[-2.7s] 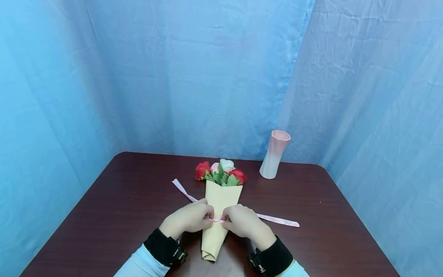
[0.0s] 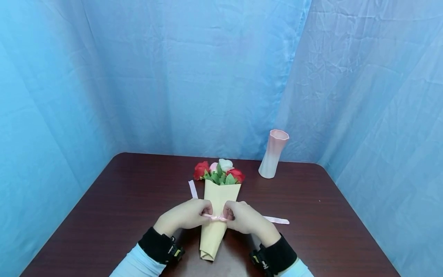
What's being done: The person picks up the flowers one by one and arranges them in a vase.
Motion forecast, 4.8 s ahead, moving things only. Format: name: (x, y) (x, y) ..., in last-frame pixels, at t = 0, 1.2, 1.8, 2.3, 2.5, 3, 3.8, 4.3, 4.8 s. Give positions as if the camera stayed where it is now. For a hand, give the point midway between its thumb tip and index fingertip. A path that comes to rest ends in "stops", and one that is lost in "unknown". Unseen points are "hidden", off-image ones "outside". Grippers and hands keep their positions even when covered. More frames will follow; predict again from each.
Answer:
pink ribbon: (217, 219) (216, 214) (218, 203) (220, 199) (221, 197) (239, 215) (236, 220) stops
left hand: (212, 217) (208, 215) (201, 207) (207, 201) (205, 197) (191, 181) (159, 165) (147, 164) (142, 167)
right hand: (228, 218) (229, 219) (238, 209) (236, 200) (239, 197) (249, 189) (269, 179) (279, 177) (290, 179)

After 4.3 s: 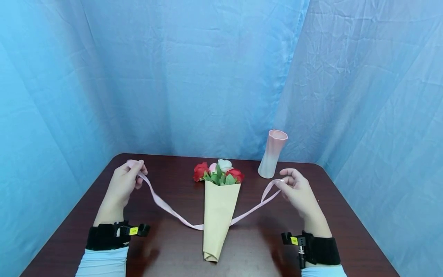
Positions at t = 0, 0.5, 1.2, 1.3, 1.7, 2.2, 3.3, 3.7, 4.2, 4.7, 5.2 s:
left hand: (147, 165) (142, 169) (142, 187) (141, 188) (138, 188) (134, 185) (149, 165) (165, 168) (182, 173) (192, 179) (200, 184)
right hand: (279, 177) (289, 179) (303, 192) (305, 193) (309, 197) (317, 200) (301, 175) (287, 176) (272, 180) (259, 185) (251, 191)

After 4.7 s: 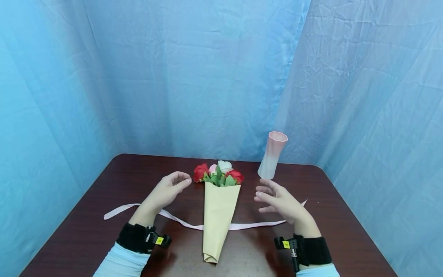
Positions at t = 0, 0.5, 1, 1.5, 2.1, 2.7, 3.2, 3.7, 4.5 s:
left hand: (192, 179) (200, 185) (202, 188) (205, 191) (209, 193) (209, 192) stops
right hand: (259, 187) (251, 192) (243, 199) (238, 201) (234, 204) (231, 204) (231, 203) (234, 201) (234, 201)

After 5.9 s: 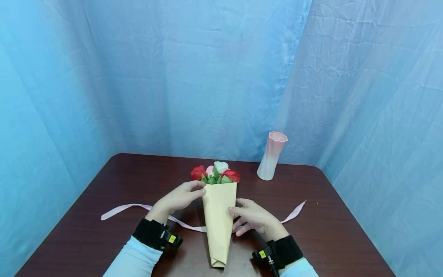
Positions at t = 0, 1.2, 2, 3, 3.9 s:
yellow and green wrapping paper: (219, 221) (212, 220) (209, 219) (218, 219) (219, 219)
left hand: (208, 188) (200, 183) (186, 191) (205, 191) (208, 183)
right hand: (231, 204) (232, 202) (232, 202) (247, 189) (239, 186)

